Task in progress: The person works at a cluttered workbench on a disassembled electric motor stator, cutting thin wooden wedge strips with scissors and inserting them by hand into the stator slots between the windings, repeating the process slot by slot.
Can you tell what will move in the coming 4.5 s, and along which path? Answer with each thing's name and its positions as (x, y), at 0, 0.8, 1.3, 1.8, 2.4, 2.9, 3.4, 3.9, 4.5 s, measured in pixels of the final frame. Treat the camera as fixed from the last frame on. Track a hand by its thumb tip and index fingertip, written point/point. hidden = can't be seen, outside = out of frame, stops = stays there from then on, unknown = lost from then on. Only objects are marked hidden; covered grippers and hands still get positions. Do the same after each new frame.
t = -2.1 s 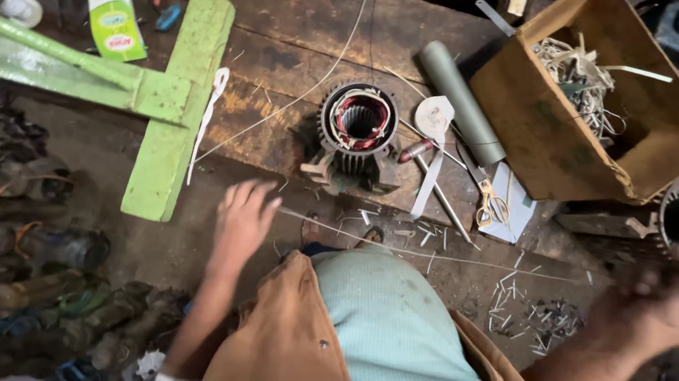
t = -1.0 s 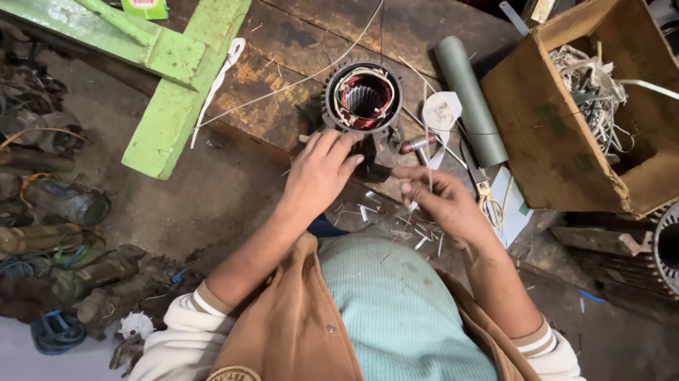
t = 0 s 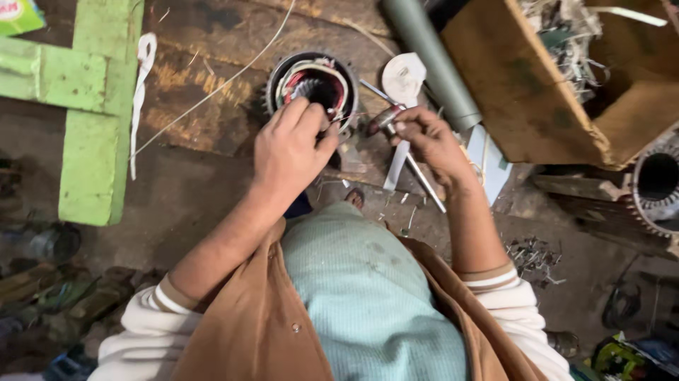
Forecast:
brass-handled scissors: (460, 156) (460, 156) (460, 156) (460, 156) (460, 156) (460, 156) (459, 153) (469, 189) (241, 176)
long thin white sleeve strip: (377, 179) (350, 182) (356, 167) (362, 152) (345, 151) (327, 163) (325, 66) outside (208, 36)
left hand: (335, 125)/(321, 123) (330, 209)/(338, 209) (353, 229)/(338, 225) (352, 225)/(357, 216) (363, 225)/(367, 212) (362, 232)/(375, 221) (364, 212)/(359, 200) outside/(76, 14) (186, 140)/(185, 135)
right hand: (402, 129)/(398, 123) (378, 214)/(373, 207) (449, 222)/(447, 187) (420, 200)/(424, 193) (391, 195)/(391, 185) (388, 230)/(396, 208) (459, 181)/(475, 167) (461, 210)/(460, 210) (248, 200)/(270, 204)

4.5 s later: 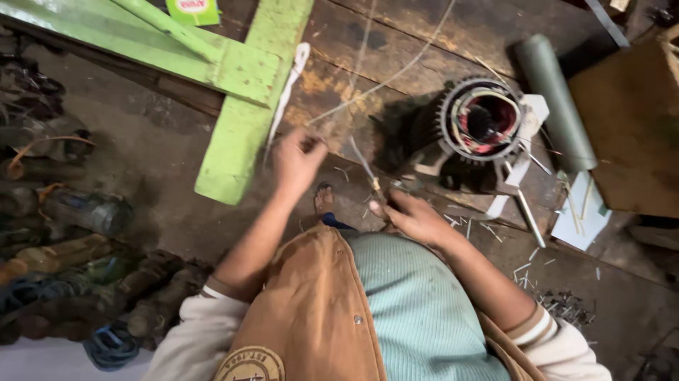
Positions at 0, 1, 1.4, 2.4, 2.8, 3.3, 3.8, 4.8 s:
brass-handled scissors: (376, 185) (335, 133) stops
short white sleeve piece: hidden (335, 179) (603, 257) outside (657, 198) hidden hidden outside
left hand: (323, 144)/(320, 140) (346, 204)/(347, 196) (402, 204)/(411, 184) (454, 200)/(464, 210) (537, 309)/(554, 304) (601, 280)/(634, 270) (501, 222)/(521, 224) (609, 292)/(628, 289)
right hand: (374, 208)/(386, 216) (353, 187)/(340, 199) (468, 248)/(469, 245) (596, 233)/(591, 237) (569, 238)/(560, 229) (534, 236)/(542, 214) outside/(667, 292) (638, 295)/(650, 283)

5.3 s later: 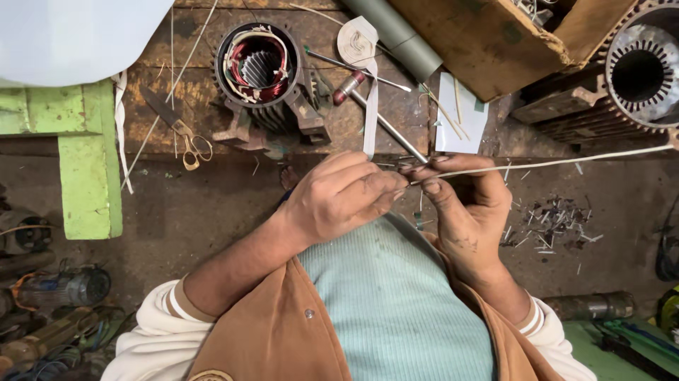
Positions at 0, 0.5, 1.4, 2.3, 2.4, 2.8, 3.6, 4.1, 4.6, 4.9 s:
long thin white sleeve strip: (172, 92) (172, 92) (172, 92) (172, 92) (172, 92) (172, 92) (172, 92) (186, 76) (165, 39) (155, 24)
short white sleeve piece: (541, 164) (537, 200) (481, 118) (427, 118) (423, 122) (386, 135) (319, 159) (304, 141) stops
left hand: (394, 190)/(394, 186) (400, 197)/(390, 172) (322, 151)/(329, 138) (313, 140)/(313, 123) (311, 138)/(314, 117) (305, 148)/(318, 137) (291, 145)/(297, 133) (187, 85)/(177, 75) (170, 55)/(163, 53) (154, 57)/(153, 59)
right hand: (428, 181)/(441, 165) (412, 189)/(421, 180) (382, 152)/(388, 148) (350, 136)/(353, 139) (350, 136)/(353, 139) (393, 150)/(397, 159) (411, 231)/(419, 220) (323, 213)/(326, 197) (293, 215)/(295, 202) (281, 196)/(282, 186)

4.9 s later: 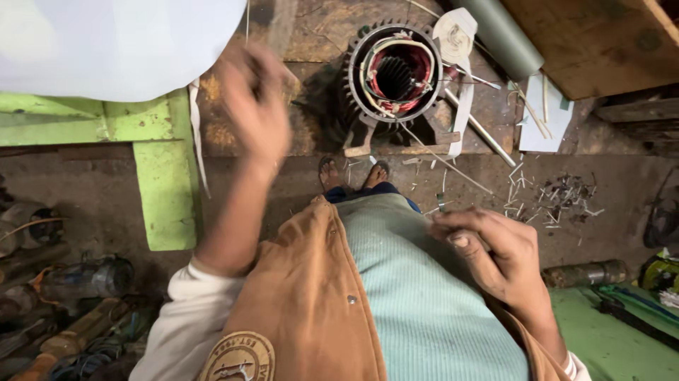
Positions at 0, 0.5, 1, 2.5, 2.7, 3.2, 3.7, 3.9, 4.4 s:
long thin white sleeve strip: (282, 32) (501, 213) (508, 220) (457, 156) (467, 165) (413, 123) (196, 78) (235, 143) (255, 83)
left hand: (275, 68)/(275, 71) (345, 191)/(350, 181) (339, 205)/(344, 176) (405, 150)/(422, 131) (405, 146)/(419, 131) (498, 188)/(500, 168) outside/(132, 26) (216, 110)/(226, 109) (265, 152)/(270, 154)
right hand: (452, 228)/(440, 214) (487, 215)/(452, 201) (502, 243)/(483, 234) (493, 184)/(498, 166) (514, 199)/(519, 186) (512, 190)/(524, 184) (542, 215)/(600, 218) (378, 231)/(363, 214) (300, 163)/(295, 157)

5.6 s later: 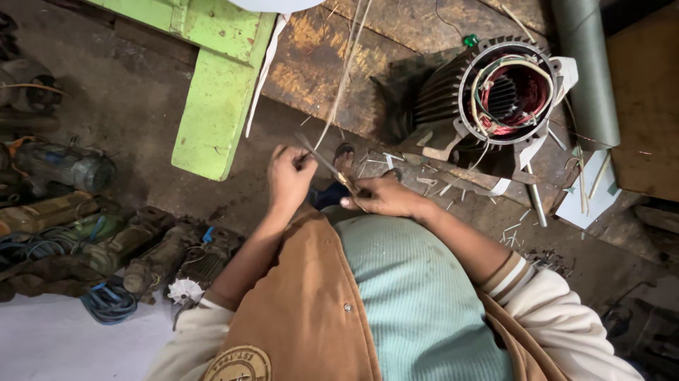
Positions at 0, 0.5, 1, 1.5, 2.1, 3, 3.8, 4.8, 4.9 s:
brass-handled scissors: (342, 179) (345, 132) (338, 96) stops
long thin white sleeve strip: (344, 79) (367, 73) stops
short white sleeve piece: hidden hidden hidden outside outside outside (602, 284) (523, 240) (519, 238)
left hand: (312, 159)/(307, 156) (298, 157)/(292, 155) (411, 230)/(417, 233) (447, 230)/(441, 226) (579, 299)/(599, 290) (526, 261)/(548, 248) (493, 208)/(509, 202) (492, 262)/(535, 276) (495, 248)/(529, 261)
right hand: (345, 205)/(354, 200) (349, 164)/(352, 163) (452, 230)/(452, 227) (629, 307)/(616, 289) (620, 315)/(629, 305) (580, 288)/(593, 284) (524, 234)/(523, 240) (557, 320)/(554, 311) (573, 333)/(558, 315)

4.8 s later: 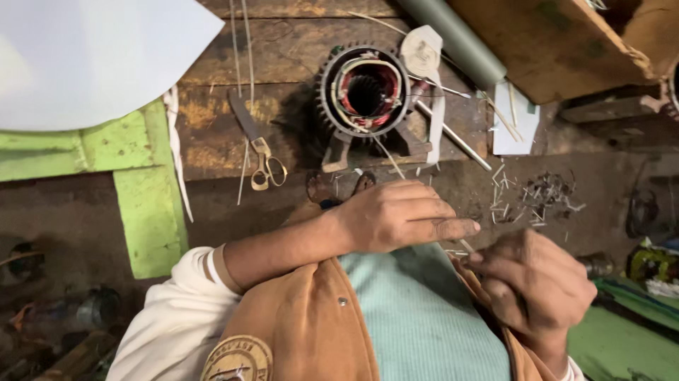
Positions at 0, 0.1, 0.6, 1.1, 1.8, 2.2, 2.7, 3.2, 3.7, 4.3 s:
short white sleeve piece: (430, 206) (427, 206) (390, 151) (380, 146) stops
left hand: (433, 231)/(468, 227) (431, 217)/(460, 216) (467, 231)/(475, 211) (435, 162)/(420, 163) (410, 141)/(404, 147) (405, 125)/(404, 117) (395, 115)/(394, 98) (392, 111)/(391, 97) (416, 121)/(411, 116) (388, 128)/(397, 112)
right hand: (487, 262)/(487, 253) (499, 268)/(492, 255) (543, 236)/(534, 229) (469, 156)/(476, 149) (466, 119)/(467, 107) (453, 116)/(452, 104) (408, 93)/(410, 84) (406, 96)/(410, 87) (452, 72)/(454, 72) (491, 83)/(487, 82)

